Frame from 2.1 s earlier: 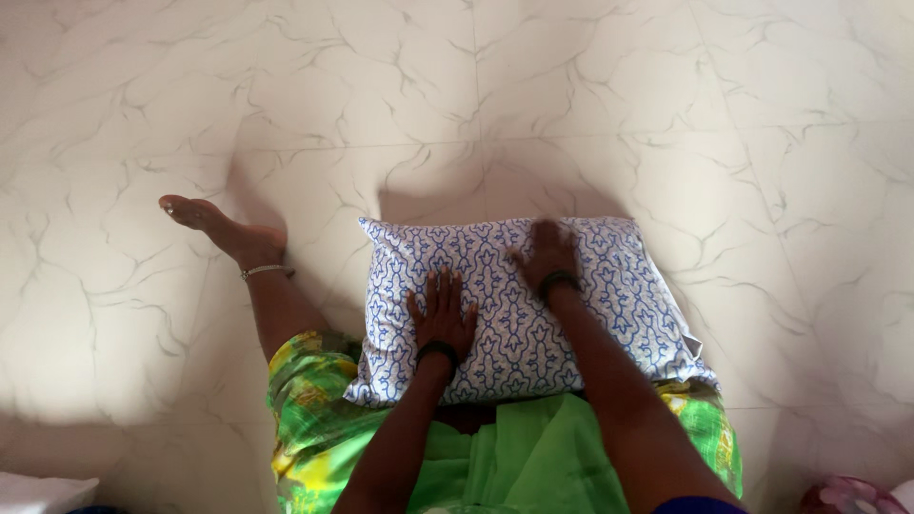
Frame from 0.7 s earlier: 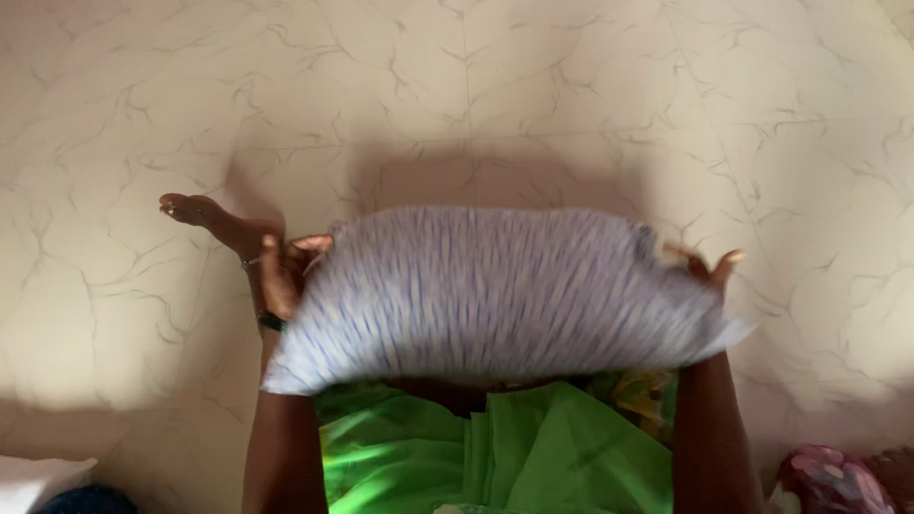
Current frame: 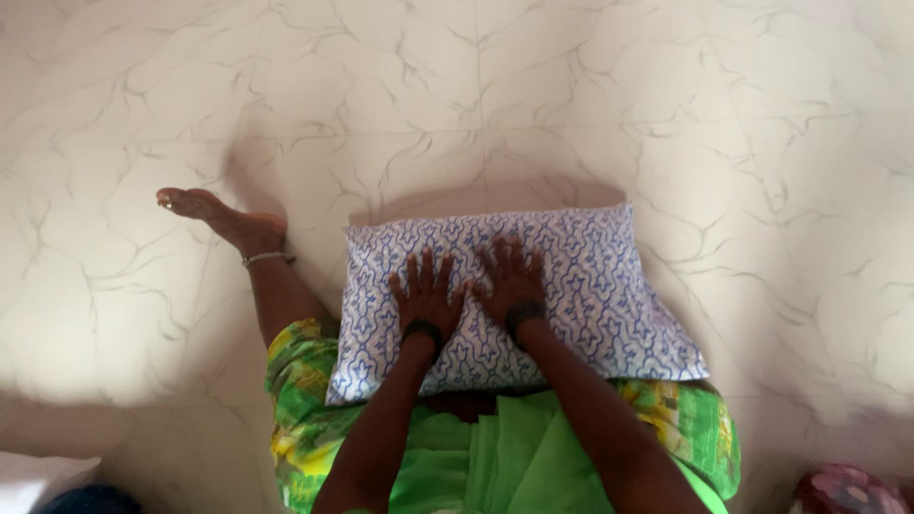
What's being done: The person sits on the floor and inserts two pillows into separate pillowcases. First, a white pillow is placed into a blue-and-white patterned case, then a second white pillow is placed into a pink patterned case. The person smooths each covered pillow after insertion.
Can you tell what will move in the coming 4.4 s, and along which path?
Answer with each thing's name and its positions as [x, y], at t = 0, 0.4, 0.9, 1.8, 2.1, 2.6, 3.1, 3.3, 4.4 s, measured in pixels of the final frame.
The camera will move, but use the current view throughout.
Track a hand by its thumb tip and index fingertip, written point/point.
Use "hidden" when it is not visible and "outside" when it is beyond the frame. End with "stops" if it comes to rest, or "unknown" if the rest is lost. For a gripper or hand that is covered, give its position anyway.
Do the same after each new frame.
pillow in blue-and-white patterned case: [503, 303] [497, 297] [489, 293] [496, 270] [496, 265] [507, 290] [507, 288] [509, 287] [514, 299]
left hand: [461, 287]/[444, 253] [448, 294]/[427, 260] [375, 308]/[335, 295] [403, 318]/[389, 293] [376, 298]/[361, 298] [469, 275]/[462, 243] [493, 275]/[486, 244] [493, 282]/[485, 247] [495, 304]/[484, 266]
right hand: [469, 283]/[483, 243] [555, 281]/[605, 250] [598, 308]/[643, 288] [576, 305]/[606, 275] [610, 290]/[643, 293] [535, 268]/[545, 236] [496, 271]/[503, 240] [499, 277]/[506, 244] [501, 298]/[511, 261]

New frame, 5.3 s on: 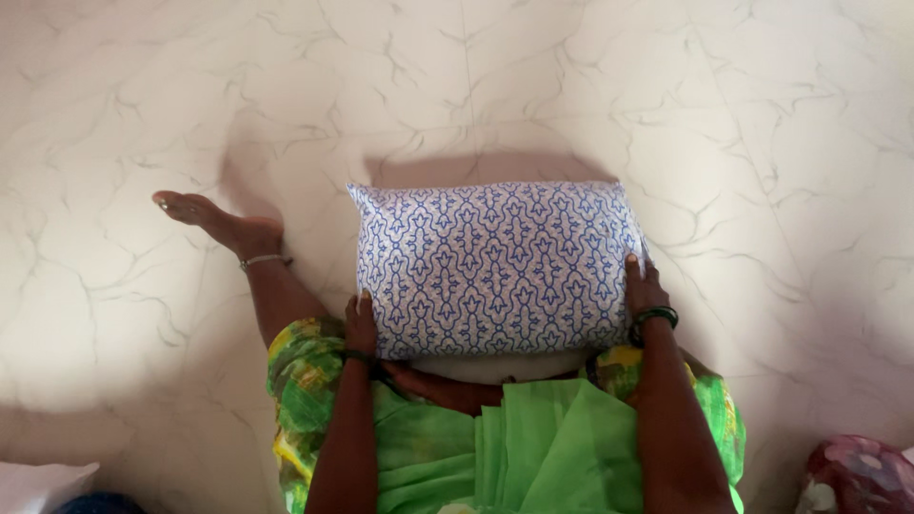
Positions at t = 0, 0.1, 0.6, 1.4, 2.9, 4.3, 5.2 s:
pillow in blue-and-white patterned case: [496, 268] [497, 267] [504, 267] [491, 240] [506, 253] [723, 258] [697, 264]
plain white pillow: [34, 484] [34, 484] [34, 484] [34, 484] [34, 484] [69, 409] [189, 380]
left hand: [364, 292]/[347, 293] [359, 294]/[332, 282] [302, 251]/[298, 239] [328, 284]/[336, 305] [452, 293]/[441, 258] outside [118, 442]/[123, 388]
right hand: [630, 256]/[650, 258] [644, 244]/[655, 239] [705, 196]/[681, 201] [659, 245]/[659, 269] [435, 288]/[439, 250] [664, 274]/[703, 242] [558, 326]/[562, 303]

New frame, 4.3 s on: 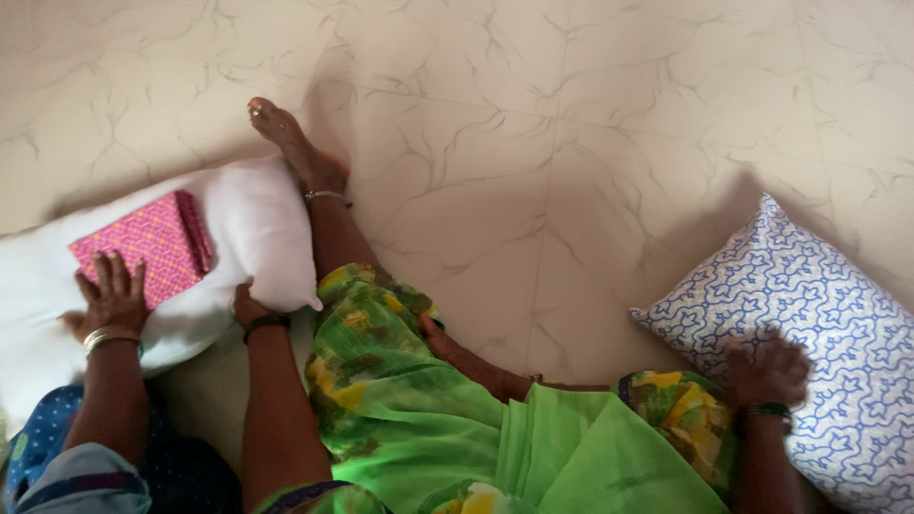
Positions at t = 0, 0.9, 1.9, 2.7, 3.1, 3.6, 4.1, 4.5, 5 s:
pillow in blue-and-white patterned case: [807, 340] [776, 338] [776, 338] [776, 338] [776, 338] hidden hidden hidden hidden
plain white pillow: [160, 278] [258, 288] [325, 305] [556, 275] [661, 267] stops
pink patterned pillowcase: [147, 250] [147, 250] [147, 250] [147, 250] [667, 239] [619, 264] [518, 312] [556, 311] [557, 363]
left hand: [48, 308]/[79, 262] [182, 321]/[199, 276] [355, 359]/[368, 349] [537, 415]/[541, 392] [514, 430]/[506, 418] [515, 366]/[522, 360] [520, 357]/[523, 345] [477, 321]/[480, 310] [567, 334]/[562, 291]
right hand: [730, 337]/[781, 319] [601, 352]/[610, 333] [474, 345]/[473, 314] [692, 305]/[693, 295] [685, 292]/[703, 251] [625, 316]/[634, 296] [535, 384]/[526, 359] [665, 335]/[667, 328] [604, 325]/[596, 318]

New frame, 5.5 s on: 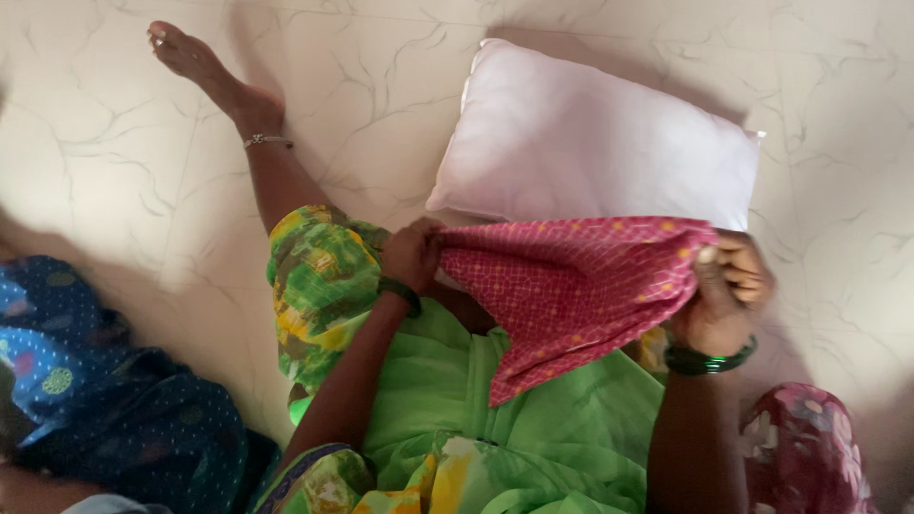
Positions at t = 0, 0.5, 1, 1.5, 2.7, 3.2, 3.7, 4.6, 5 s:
plain white pillow: [600, 164] [600, 164] [600, 164] [600, 164] [600, 164] [600, 164] [632, 165] [771, 187] [771, 187]
pink patterned pillowcase: [571, 286] [600, 268] [517, 264] [520, 283] [586, 255] [406, 101] [375, 145] [381, 152] [428, 172]
left hand: [438, 239]/[438, 231] [352, 192]/[358, 183] [491, 266]/[472, 245] [491, 280]/[491, 257] [368, 290]/[373, 273] [417, 262]/[424, 255] [420, 247]/[425, 250] [425, 271]/[412, 250] [398, 254]/[399, 239]
right hand: [705, 248]/[698, 248] [792, 251]/[788, 253] [619, 267]/[621, 261] [570, 265]/[566, 256] [798, 197]/[777, 175] [352, 182]/[337, 96] [559, 224]/[587, 159] [467, 288]/[453, 259] [540, 268]/[537, 265]

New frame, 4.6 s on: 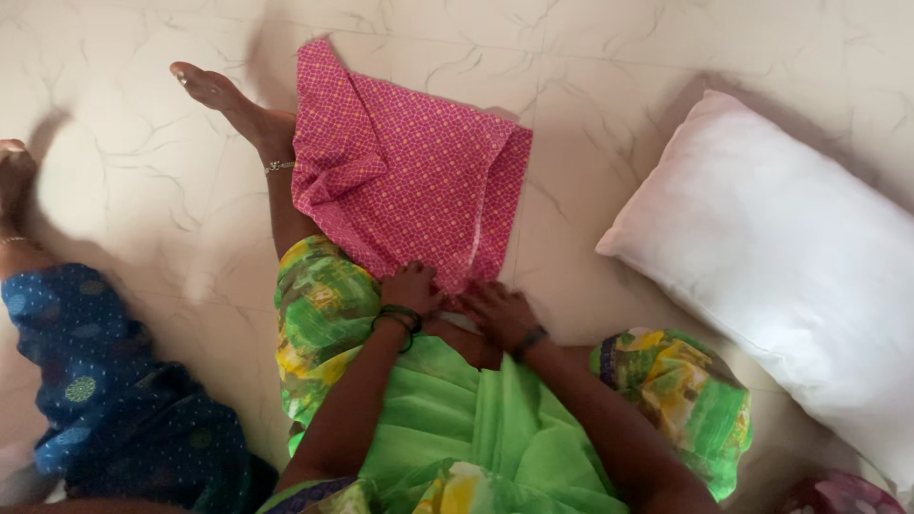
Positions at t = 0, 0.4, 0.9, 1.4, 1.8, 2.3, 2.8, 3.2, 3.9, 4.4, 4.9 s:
plain white pillow: [785, 271] [785, 271] [785, 271] [785, 271] [814, 278] [781, 273] [710, 376] [702, 395] [683, 370] [687, 367] [667, 394]
pink patterned pillowcase: [407, 178] [453, 199] [547, 192] [445, 161] [427, 165] [414, 160] [418, 162] [417, 165] [410, 168] [402, 173] [411, 160]
left hand: [444, 299]/[432, 276] [418, 279]/[420, 264] [361, 117]/[361, 112] [256, 130]/[247, 110] [503, 285]/[506, 251] [522, 266]/[518, 242] [559, 277]/[564, 237] [580, 309]/[572, 253] [505, 331]/[495, 311] [476, 249]/[470, 251] [471, 241]/[475, 236]
right hand: [485, 319]/[472, 289] [561, 302]/[559, 298] [752, 158]/[751, 161] [549, 306]/[543, 287] [657, 292]/[693, 231] [776, 298]/[748, 258] [650, 388]/[614, 337] [665, 425]/[629, 320] [588, 260]/[606, 184] [594, 264]/[605, 181] [523, 355]/[478, 299]

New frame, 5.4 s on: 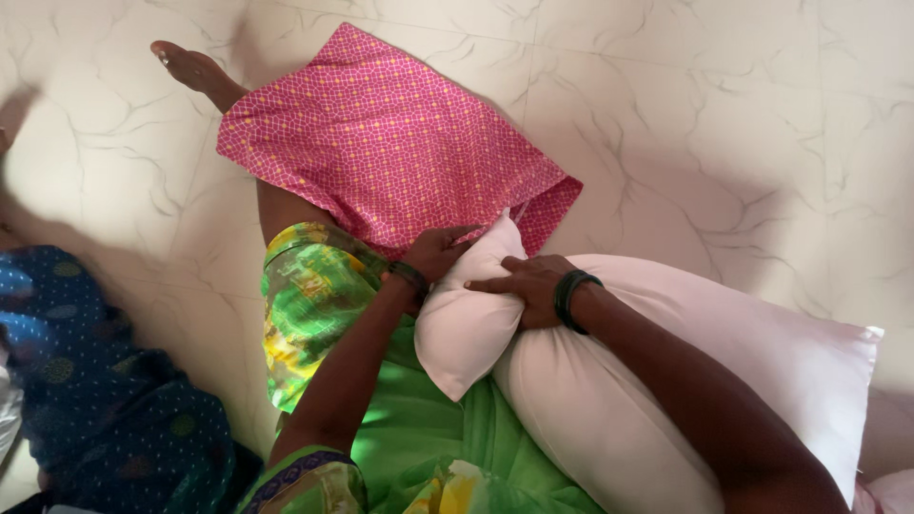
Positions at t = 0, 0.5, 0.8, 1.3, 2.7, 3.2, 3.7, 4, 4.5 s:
plain white pillow: [657, 378] [651, 364] [670, 343] [687, 347] [706, 377] [692, 369] [687, 358] [681, 355] [684, 371]
pink patterned pillowcase: [393, 148] [397, 152] [389, 150] [401, 154] [474, 205] [466, 185] [481, 219] [495, 208] [500, 233]
left hand: [471, 243]/[476, 227] [468, 249]/[477, 235] [453, 259]/[457, 238] [484, 239]/[481, 232] [637, 273]/[631, 267] [476, 275]/[471, 257] [557, 352]/[548, 345] [480, 308]/[473, 301] [518, 395]/[512, 385]
right hand: [511, 324]/[467, 283] [512, 301]/[467, 276] [536, 255]/[503, 223] [538, 250]/[529, 210] [494, 309]/[485, 260] [513, 280]/[508, 236] [516, 264]/[521, 233] [532, 276]/[542, 245] [594, 269]/[619, 241]

